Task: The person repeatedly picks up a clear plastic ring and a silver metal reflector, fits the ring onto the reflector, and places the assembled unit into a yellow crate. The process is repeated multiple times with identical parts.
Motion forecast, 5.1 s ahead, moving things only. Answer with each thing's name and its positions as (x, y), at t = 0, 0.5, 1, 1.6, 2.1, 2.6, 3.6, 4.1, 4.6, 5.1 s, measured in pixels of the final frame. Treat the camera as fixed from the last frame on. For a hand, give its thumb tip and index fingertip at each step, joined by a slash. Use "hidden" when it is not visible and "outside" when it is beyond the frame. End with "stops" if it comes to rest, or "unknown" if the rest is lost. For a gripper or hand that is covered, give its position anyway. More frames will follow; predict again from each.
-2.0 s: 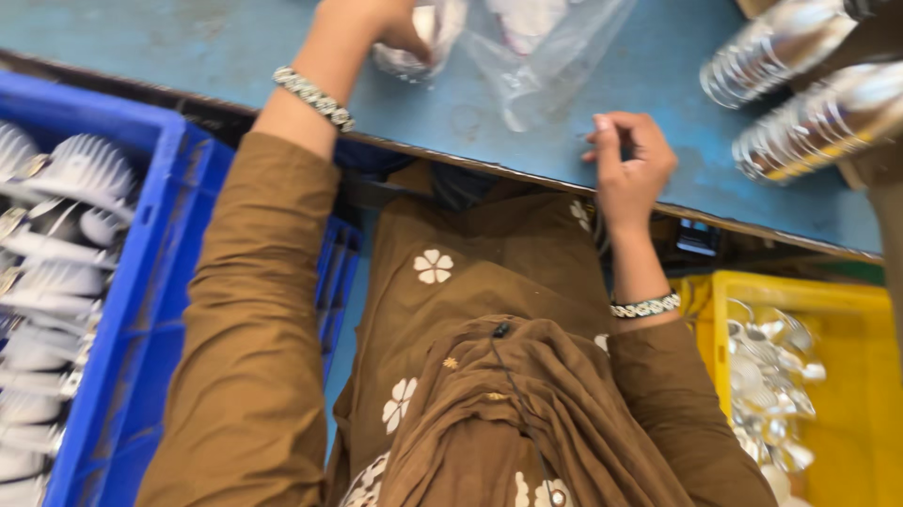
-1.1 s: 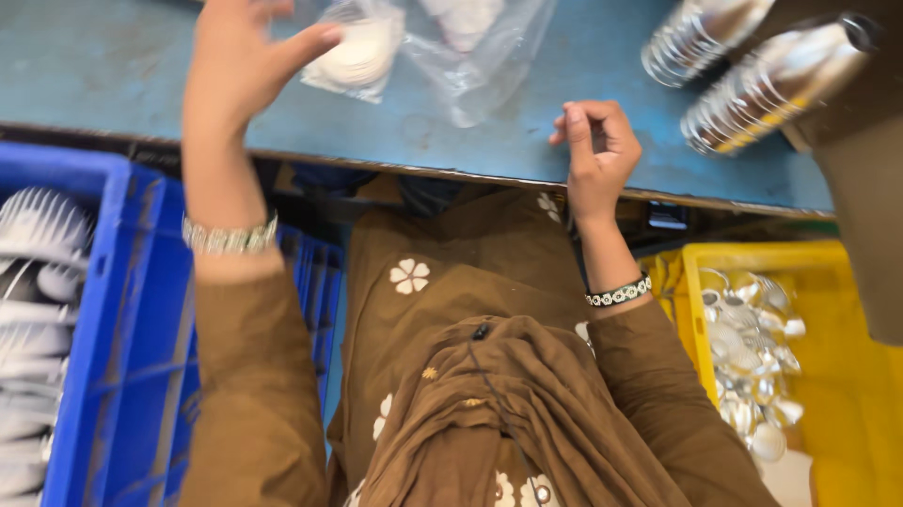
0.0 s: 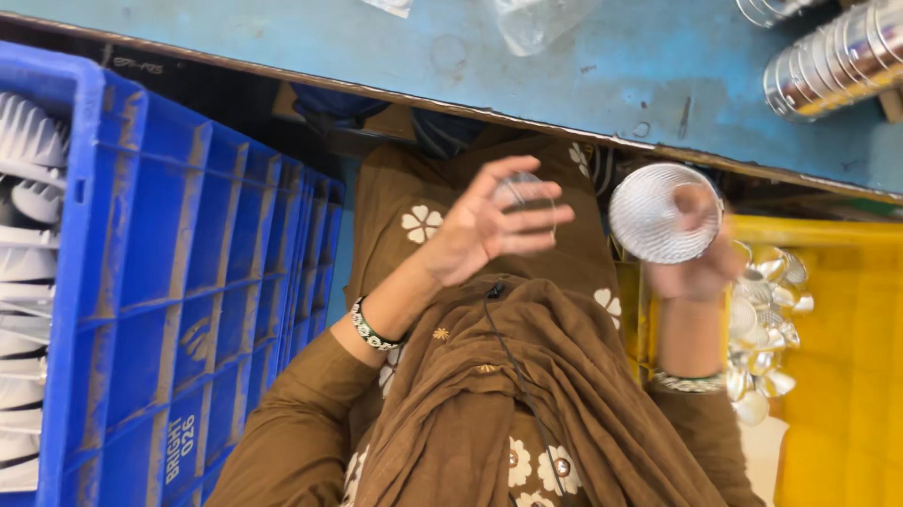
silver metal reflector: (666, 213) (607, 210) (574, 186) (551, 205) (550, 206) (551, 203) (536, 208) (543, 213) (546, 219) (549, 222)
clear plastic ring: (525, 204) (521, 232) (511, 198) (519, 209) (524, 209) (525, 207) (536, 211) (544, 222) (547, 230) (550, 233)
left hand: (489, 217)/(525, 161) (512, 244)/(524, 202) (520, 249)/(509, 156) (530, 263)/(521, 175) (534, 259)/(523, 165) (538, 257)/(527, 165) (541, 245)/(555, 182) (531, 236)/(527, 180) (535, 244)/(528, 187) (541, 249)/(534, 188)
right hand: (720, 234)/(698, 204) (650, 234)/(614, 230) (605, 202)/(593, 191) (561, 232)/(572, 213) (558, 236)/(571, 218) (559, 234)/(572, 213) (535, 211)/(551, 170) (547, 227)/(557, 193) (555, 226)/(553, 198) (560, 226)/(559, 202)

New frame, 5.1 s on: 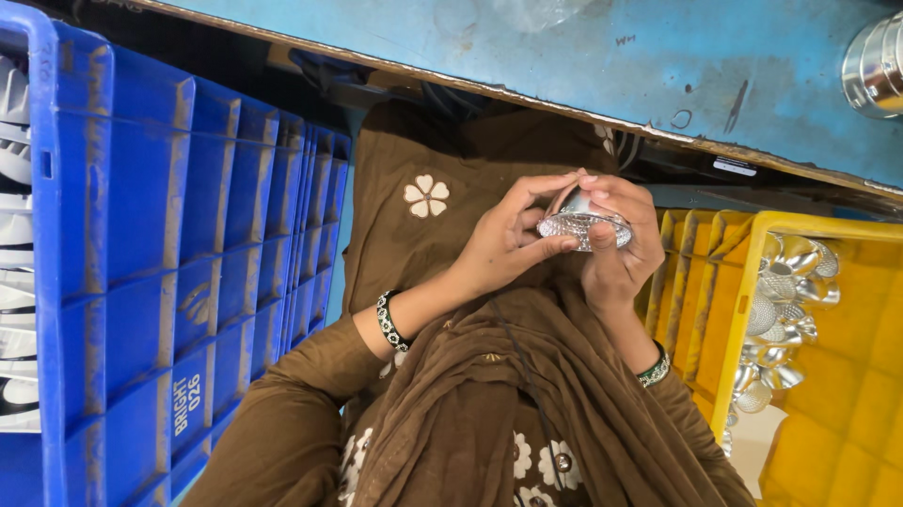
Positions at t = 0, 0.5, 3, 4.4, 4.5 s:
silver metal reflector: hidden hidden outside (598, 223) (600, 222)
left hand: (569, 246)/(570, 178) (563, 226)/(566, 173) outside (557, 271)/(570, 182) (559, 272)/(572, 185)
right hand: (597, 226)/(597, 198) (621, 214)/(612, 191) outside (588, 268)/(611, 242) (588, 268)/(613, 242)

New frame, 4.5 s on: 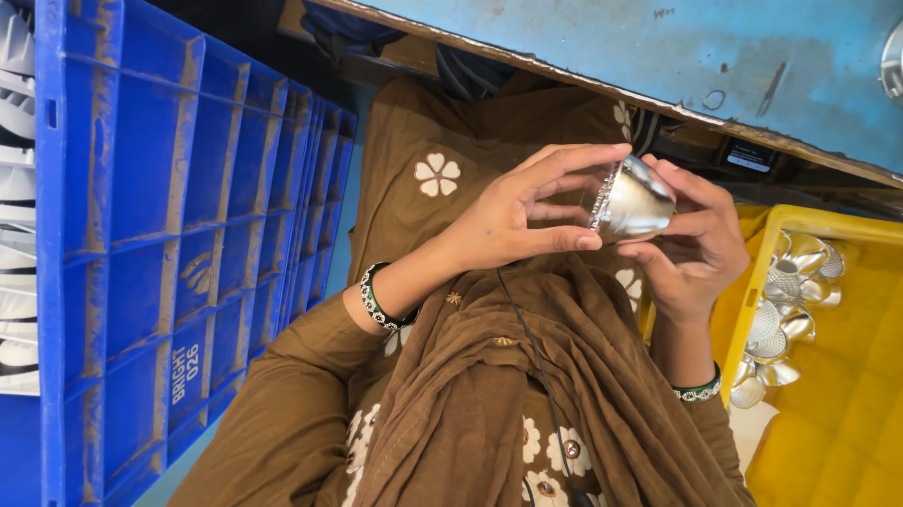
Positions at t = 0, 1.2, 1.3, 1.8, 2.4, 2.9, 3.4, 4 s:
silver metal reflector: (635, 199) (627, 189) (625, 184) (597, 183) (606, 189) (619, 188) (589, 206) (628, 206)
clear plastic ring: (602, 197) (598, 183) (595, 180) (596, 188) (603, 203) (618, 201) (588, 218) (623, 219)
left hand: (590, 246)/(612, 155) (598, 231)/(614, 138) (599, 231)/(616, 139) (593, 226)/(625, 158) (585, 215)/(593, 148) (595, 213)/(603, 150) (591, 215)/(605, 173) (611, 222)/(622, 142)
right hand: (618, 246)/(647, 221) (616, 230)/(659, 198) (629, 226)/(677, 178) (607, 199)/(639, 151) (620, 205)/(630, 177) (649, 201)/(656, 184) (605, 208)/(622, 188) (648, 225)/(679, 180)

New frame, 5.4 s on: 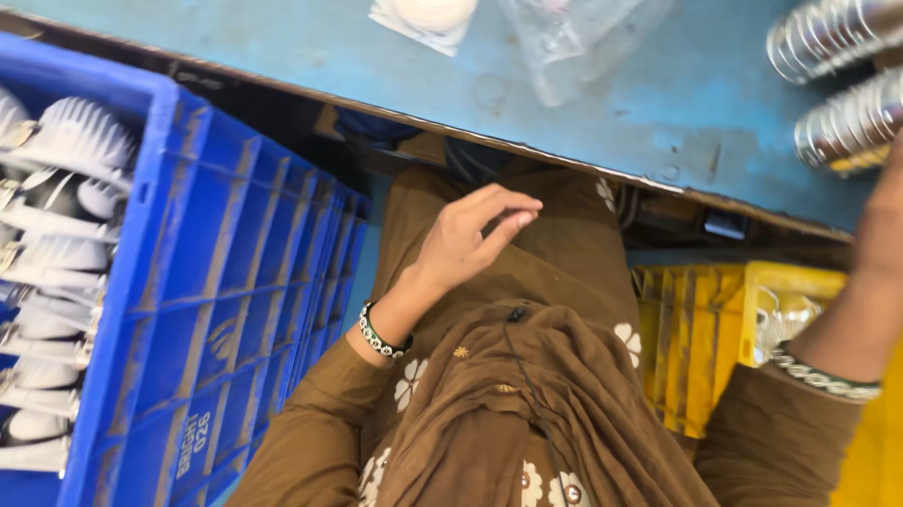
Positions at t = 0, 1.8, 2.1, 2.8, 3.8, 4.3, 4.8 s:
silver metal reflector: hidden (673, 186) (642, 191) (614, 231) (607, 233) (578, 223) (605, 247)
clear plastic ring: hidden hidden (539, 207) (584, 231) (579, 231) (568, 224) (605, 253)

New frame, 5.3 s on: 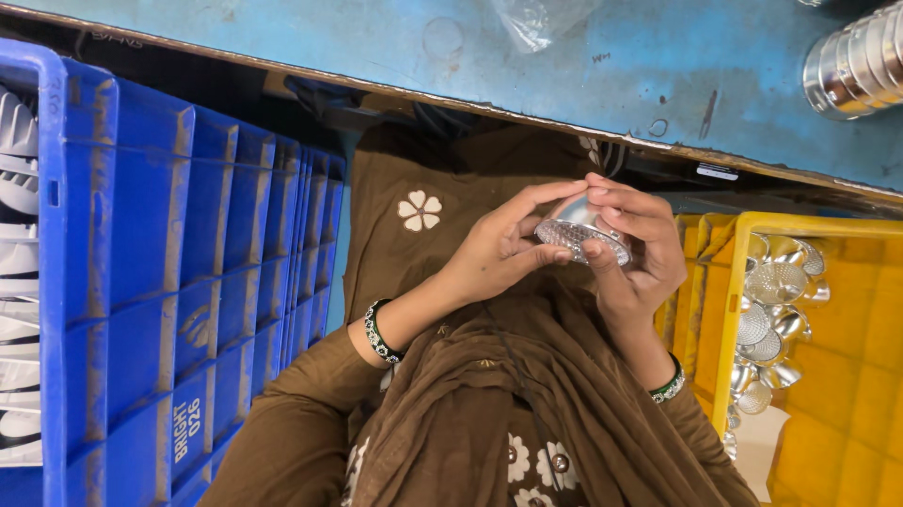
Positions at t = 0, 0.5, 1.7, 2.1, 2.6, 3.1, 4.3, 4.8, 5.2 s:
silver metal reflector: (583, 231) (564, 221) (564, 259) (691, 265) (790, 343) (803, 326) hidden hidden hidden
clear plastic ring: (581, 242) (563, 231) (565, 266) (684, 268) (785, 342) hidden hidden hidden hidden
silver metal reflector: hidden hidden hidden hidden hidden hidden hidden (685, 166) (609, 171)
left hand: (561, 254)/(575, 185) (553, 228)/(561, 187) (568, 265)/(572, 221) (559, 221)/(556, 155) (576, 213)/(586, 191) (565, 218)/(574, 197) (368, 4)/outside unknown
right hand: (587, 241)/(607, 213) (589, 234)/(613, 211) (579, 254)/(592, 228) (726, 247)/(721, 238) (834, 333)/(835, 336) (811, 319)/(819, 320) (730, 170)/(751, 163) (680, 204)/(708, 194) (618, 212)/(638, 195)

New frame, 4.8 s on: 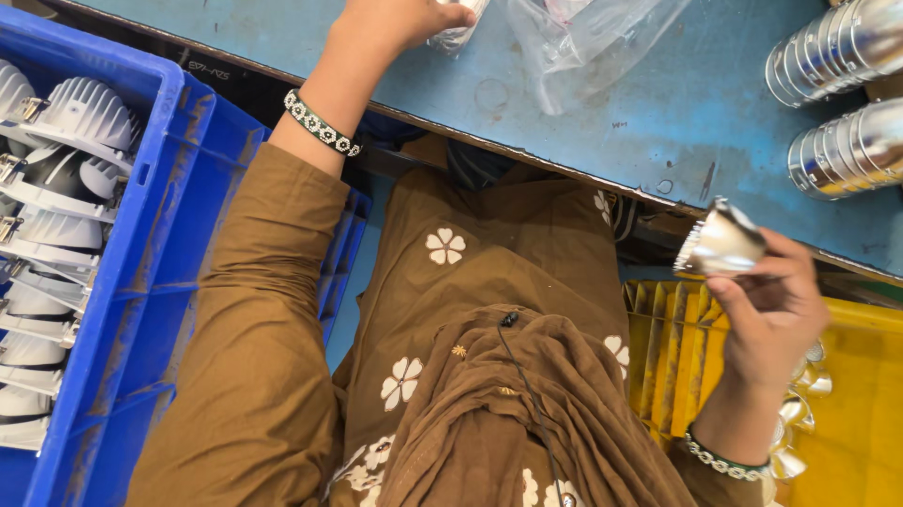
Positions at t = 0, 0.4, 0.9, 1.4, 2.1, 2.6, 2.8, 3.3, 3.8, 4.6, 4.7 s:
silver metal reflector: (721, 241) (650, 234) (689, 265) (678, 251) (611, 258) (612, 254) (610, 251) (606, 253) (583, 253) (604, 271) (602, 274)
clear plastic ring: hidden hidden (592, 232) (569, 271) (588, 253) (586, 248) (585, 247) (582, 250) (571, 250) (601, 283) (599, 285)
right hand: (713, 273)/(740, 268) (654, 271)/(674, 259) (728, 327)/(680, 297) (712, 282)/(680, 244) (606, 293)/(625, 279) (612, 284)/(627, 275) (612, 282)/(626, 270) (605, 282)/(620, 270) (598, 283)/(632, 243) (603, 280)/(621, 252) (604, 281)/(617, 258)

